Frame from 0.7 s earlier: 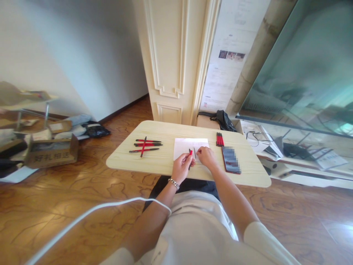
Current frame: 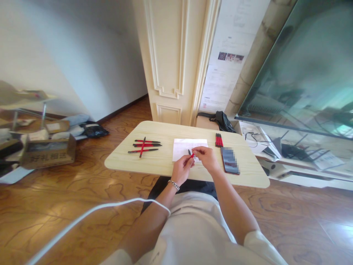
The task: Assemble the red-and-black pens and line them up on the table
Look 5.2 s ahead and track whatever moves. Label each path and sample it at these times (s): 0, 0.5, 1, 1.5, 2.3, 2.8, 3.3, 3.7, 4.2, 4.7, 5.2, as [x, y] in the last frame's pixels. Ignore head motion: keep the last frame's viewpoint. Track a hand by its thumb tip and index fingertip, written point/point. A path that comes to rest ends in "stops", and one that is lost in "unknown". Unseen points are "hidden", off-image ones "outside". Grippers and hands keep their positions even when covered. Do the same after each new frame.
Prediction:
thin pen refill: [194, 153] [194, 153] [194, 151] [199, 140] [193, 149] [190, 148] [189, 148] [190, 148] [191, 147] stops
right hand: [195, 152]/[192, 151] [199, 151]/[196, 147] [196, 152]/[197, 153] [201, 138]/[200, 137] [193, 151]/[193, 153] [192, 151]/[191, 151] [191, 151]/[191, 153] [192, 152]/[192, 152] [197, 141]/[195, 140] stops

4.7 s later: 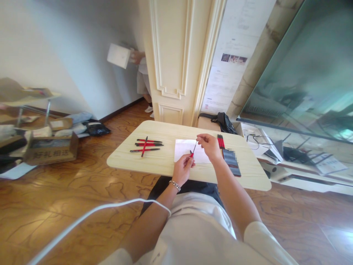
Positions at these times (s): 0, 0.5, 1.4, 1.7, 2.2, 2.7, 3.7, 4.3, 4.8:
black pen grip tip: hidden hidden [197, 151] [198, 137] [197, 140] [194, 150] [196, 154] stops
left hand: [193, 159]/[193, 156] [193, 159]/[193, 156] [192, 159]/[192, 156] [193, 159]/[193, 157] [193, 159]/[193, 157] [192, 159]/[195, 160] [195, 163]/[195, 163] stops
right hand: [198, 139]/[197, 137] [197, 140]/[196, 139] [195, 146]/[195, 142] [201, 134]/[203, 131] [198, 138]/[200, 134] [197, 148]/[196, 143] [199, 148]/[196, 144] [200, 149]/[195, 149] [197, 152]/[196, 151]

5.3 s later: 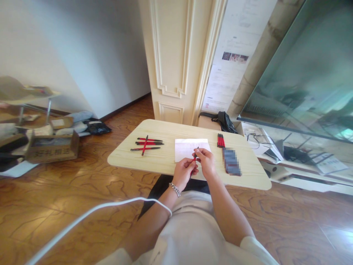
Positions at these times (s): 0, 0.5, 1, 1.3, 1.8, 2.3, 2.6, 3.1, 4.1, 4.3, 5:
red-and-black pen (red barrel): [195, 160] [195, 160] [186, 153] [203, 155] [210, 159] [212, 158] [214, 158] [196, 152] [191, 153] [192, 153] [207, 151]
left hand: [196, 162]/[196, 162] [198, 163]/[196, 164] [187, 154]/[187, 153] [198, 163]/[195, 155] [182, 157]/[181, 155] [181, 157]/[181, 155] [178, 156]/[178, 154] [179, 160]/[180, 159] stops
right hand: [198, 150]/[195, 152] [197, 151]/[196, 154] [197, 159]/[196, 159] [215, 147]/[211, 148] [219, 147]/[215, 152] [223, 147]/[218, 151] [226, 146]/[220, 150] [207, 142]/[195, 148] [186, 155]/[185, 155] [186, 156]/[185, 156] [216, 141]/[207, 145]

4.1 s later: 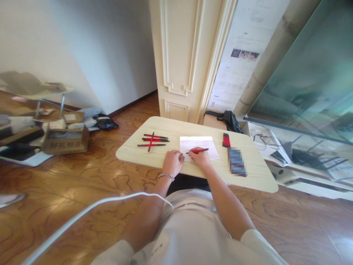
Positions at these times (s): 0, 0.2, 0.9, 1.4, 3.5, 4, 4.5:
red-and-black pen (red barrel): [197, 151] [197, 151] [212, 149] [215, 151] hidden hidden [231, 140]
left hand: [183, 156]/[184, 156] [183, 157]/[184, 156] [183, 156]/[184, 156] [184, 156]/[185, 156] [190, 152]/[187, 150] [188, 152]/[185, 150] [184, 152]/[182, 150]
right hand: [192, 153]/[190, 153] [192, 153]/[191, 154] [223, 140]/[213, 143] [229, 140]/[218, 141] unknown

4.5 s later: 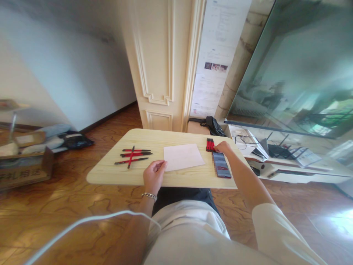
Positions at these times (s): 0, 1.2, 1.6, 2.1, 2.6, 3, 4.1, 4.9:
red-and-black pen (red barrel): [131, 157] [165, 153] [187, 160] [187, 165] [185, 166] [185, 166] [181, 169] [184, 173]
left hand: [167, 164]/[165, 162] [162, 166]/[163, 166] [187, 173]/[185, 173] [171, 166]/[171, 167] [164, 164]/[163, 164] [164, 165]/[163, 165] [183, 164]/[185, 168] [186, 168]/[185, 172]
right hand: [215, 147]/[218, 149] [180, 161]/[180, 159] [186, 159]/[186, 158] [186, 164]/[188, 165] [199, 159]/[197, 165] [191, 157]/[191, 161] [183, 160]/[179, 163] [188, 155]/[183, 158]

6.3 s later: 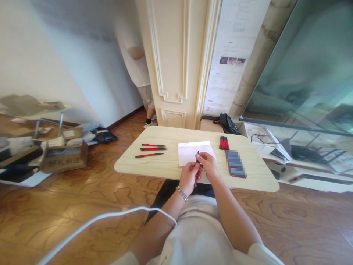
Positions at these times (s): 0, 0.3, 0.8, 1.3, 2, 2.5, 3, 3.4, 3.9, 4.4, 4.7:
red-and-black pen (red barrel): [197, 170] [197, 170] [197, 170] [196, 176] stops
thin pen refill: hidden hidden hidden [197, 161] [193, 157] [195, 158] [196, 158] [195, 158] [198, 157] [201, 153] [200, 152]

